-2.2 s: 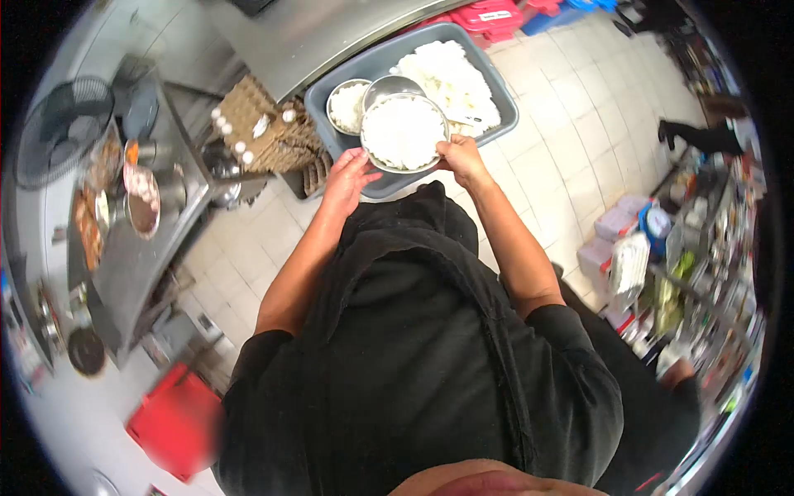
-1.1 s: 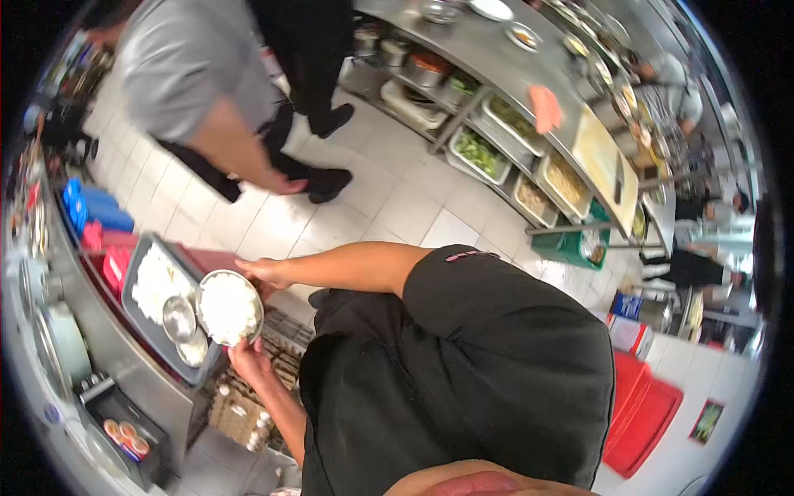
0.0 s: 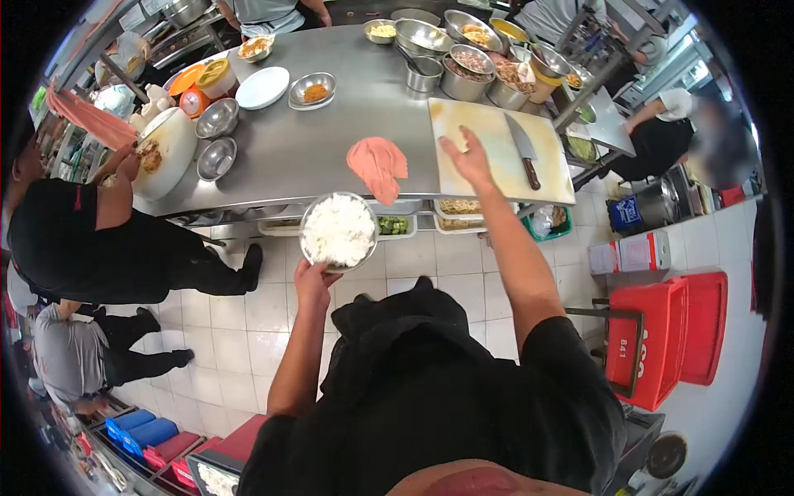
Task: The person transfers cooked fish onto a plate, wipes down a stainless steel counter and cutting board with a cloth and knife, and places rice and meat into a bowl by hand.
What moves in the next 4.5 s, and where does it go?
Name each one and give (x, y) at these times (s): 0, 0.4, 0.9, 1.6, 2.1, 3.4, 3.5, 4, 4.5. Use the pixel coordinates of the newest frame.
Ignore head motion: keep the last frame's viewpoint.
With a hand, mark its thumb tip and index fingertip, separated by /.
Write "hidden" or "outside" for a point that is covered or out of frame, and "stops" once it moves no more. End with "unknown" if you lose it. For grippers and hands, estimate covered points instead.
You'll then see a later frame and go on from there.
steel bowl of white rice: (339, 232) (374, 158) (411, 112) (426, 93) (418, 97) (395, 104) (391, 101) (363, 66) (327, 49)
handful of chopped meat: hidden hidden hidden (472, 49) (418, 84) (396, 96) (393, 92) (368, 61) (331, 47)
left hand: (325, 265)/(322, 253) (356, 187)/(354, 178) (398, 130)/(395, 123) (409, 111)/(408, 109) (404, 113)/(404, 111) (382, 119)/(380, 120) (373, 117)/(373, 118) (387, 154)/(382, 147) (373, 158)/(366, 149)
right hand: (442, 141)/(463, 129) (467, 53)/(483, 49) (462, 57)/(466, 53) (468, 40)/(468, 42) (413, 86)/(409, 87) (420, 106)/(419, 112) (415, 104)/(415, 108) (379, 72)/(377, 74) (361, 81)/(358, 80)

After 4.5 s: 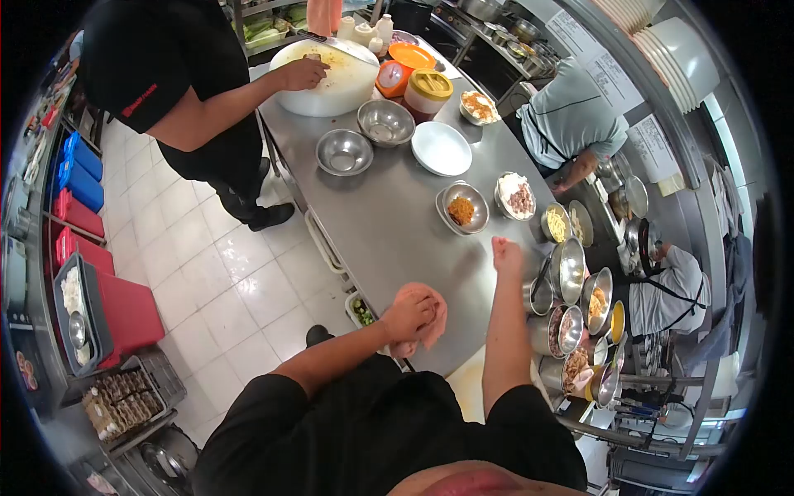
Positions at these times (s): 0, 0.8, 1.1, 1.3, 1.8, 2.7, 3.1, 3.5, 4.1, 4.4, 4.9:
pink cloth: (419, 316) (405, 292) (401, 299) (405, 300) (406, 299) (399, 312) (388, 345) hidden hidden hidden hidden
left hand: (428, 329)/(433, 317) (413, 290)/(419, 278) (405, 278)/(409, 263) (407, 279)/(409, 262) (351, 306)/(352, 290) (300, 480)/(300, 478) outside outside outside outside outside
right hand: (498, 249)/(498, 245) (476, 216)/(474, 215) (398, 293)/(405, 274) (390, 294)/(405, 273) (394, 298)/(404, 277) (387, 315)/(391, 303) (352, 351)/(353, 342) (253, 476)/(245, 470) unknown

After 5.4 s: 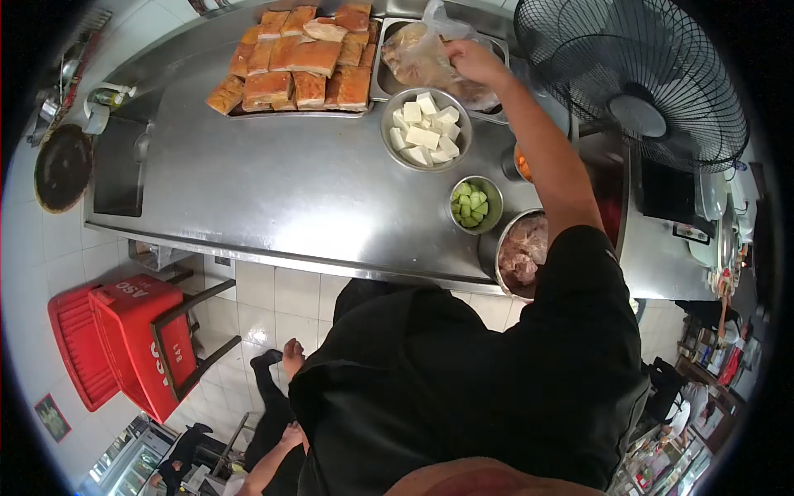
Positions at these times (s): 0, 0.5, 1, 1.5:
clear plastic bag: (444, 52) (461, 56) (465, 61) (438, 54)
browned piece of roast meat: (476, 91) (479, 82) (474, 71) (468, 32)
left hand: (309, 423)/(308, 417) (314, 360)/(313, 356) (321, 345)/(318, 341) (303, 339)/(301, 335)
right hand: (447, 68)/(443, 48) (463, 83)/(478, 69) (475, 59)/(480, 62) (475, 22)/(467, 15)

